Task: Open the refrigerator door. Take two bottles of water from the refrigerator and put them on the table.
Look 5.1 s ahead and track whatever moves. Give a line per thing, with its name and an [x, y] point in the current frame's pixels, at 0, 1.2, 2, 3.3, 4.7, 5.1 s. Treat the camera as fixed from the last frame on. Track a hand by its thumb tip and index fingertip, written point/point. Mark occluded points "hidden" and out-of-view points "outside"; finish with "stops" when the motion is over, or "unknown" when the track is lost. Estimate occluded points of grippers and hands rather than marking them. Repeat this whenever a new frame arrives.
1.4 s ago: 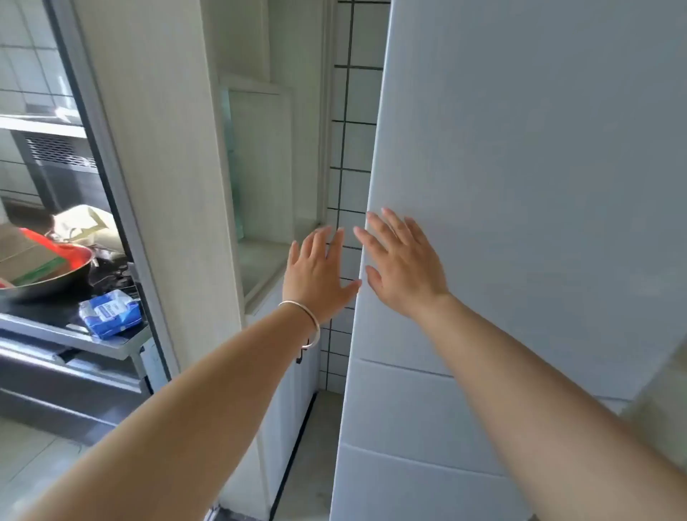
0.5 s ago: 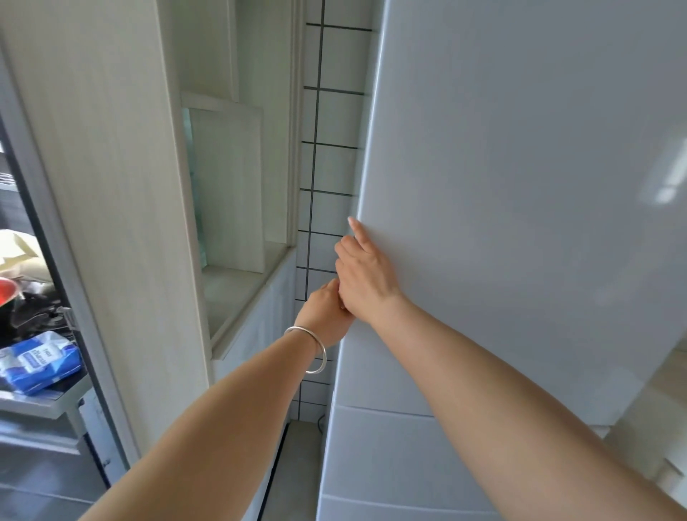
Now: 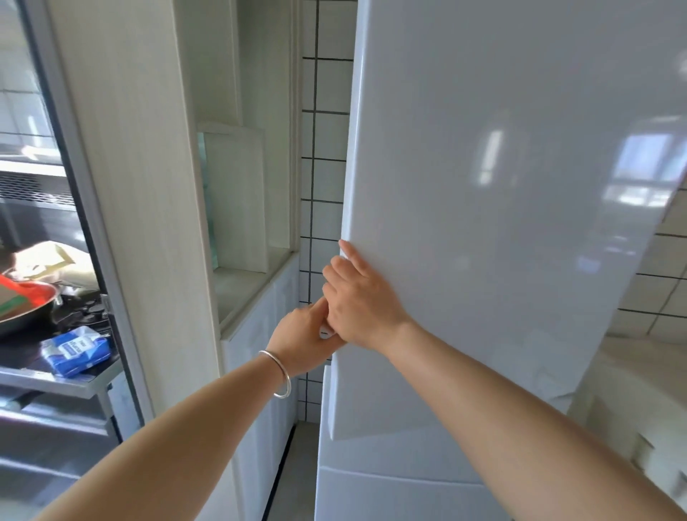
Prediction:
white upper refrigerator door: [494, 209] outside outside outside stops
white-capped water bottle with white label: hidden outside outside outside [435, 201] [434, 199]
left hand: [350, 331]/[334, 323] outside outside outside [412, 224]/[377, 208] [414, 218]/[387, 210]
right hand: [329, 295]/[345, 287] outside outside outside [410, 222]/[424, 216] [406, 225]/[422, 218]

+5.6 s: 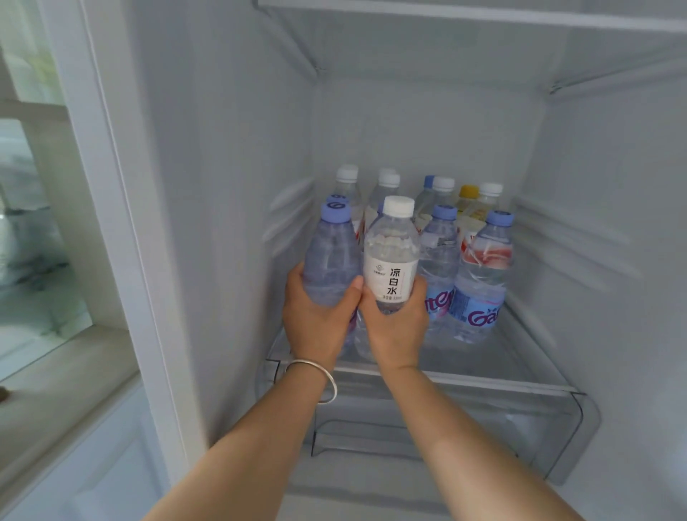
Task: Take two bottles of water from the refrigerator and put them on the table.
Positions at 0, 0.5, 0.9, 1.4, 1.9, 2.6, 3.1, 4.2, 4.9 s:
blue-capped Ganten water bottle: [332, 271] [338, 315] hidden hidden hidden hidden hidden outside outside
white-capped water bottle with white label: [390, 276] [434, 318] hidden hidden hidden hidden hidden outside outside
left hand: [361, 277]/[324, 263] [382, 310]/[340, 277] outside unknown
right hand: [358, 284]/[391, 272] [388, 316]/[429, 304] outside unknown

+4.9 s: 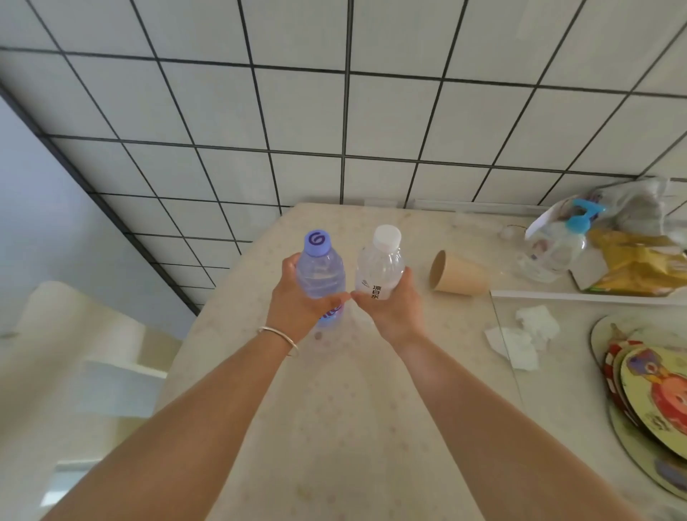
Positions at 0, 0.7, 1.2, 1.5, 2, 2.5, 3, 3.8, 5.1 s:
left hand: [347, 291]/[312, 261] outside/[138, 477] unknown
right hand: [351, 294]/[383, 267] outside/[393, 401] unknown

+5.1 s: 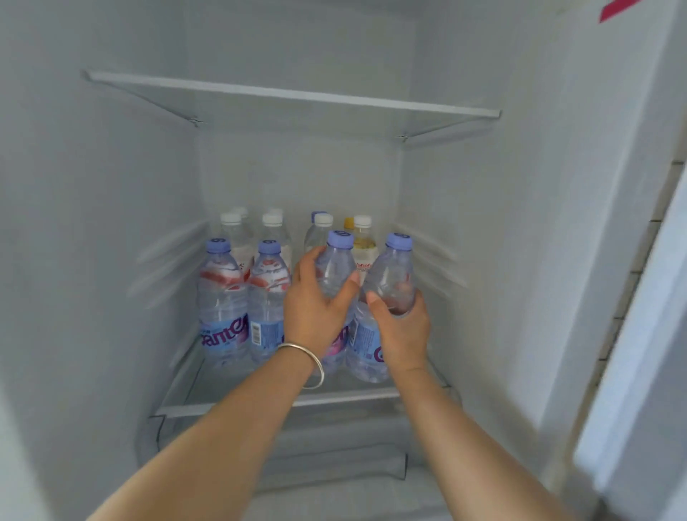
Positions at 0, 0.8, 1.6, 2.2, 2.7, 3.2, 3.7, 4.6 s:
blue-capped Ganten water bottle: [335, 299] hidden hidden hidden outside outside outside outside
blue-capped Ganten water bottle: [383, 307] hidden hidden hidden outside outside outside outside

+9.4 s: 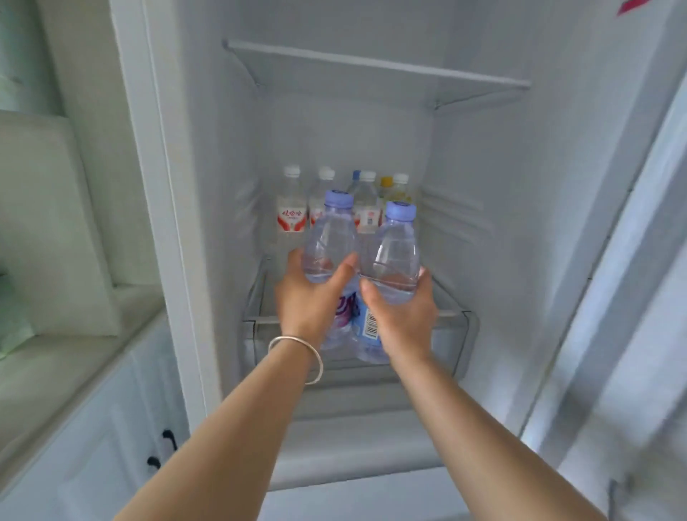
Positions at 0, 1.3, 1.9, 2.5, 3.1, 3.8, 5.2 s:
blue-capped Ganten water bottle: [331, 271] hidden hidden outside outside [663, 402] outside
blue-capped Ganten water bottle: [388, 283] hidden hidden outside outside outside outside

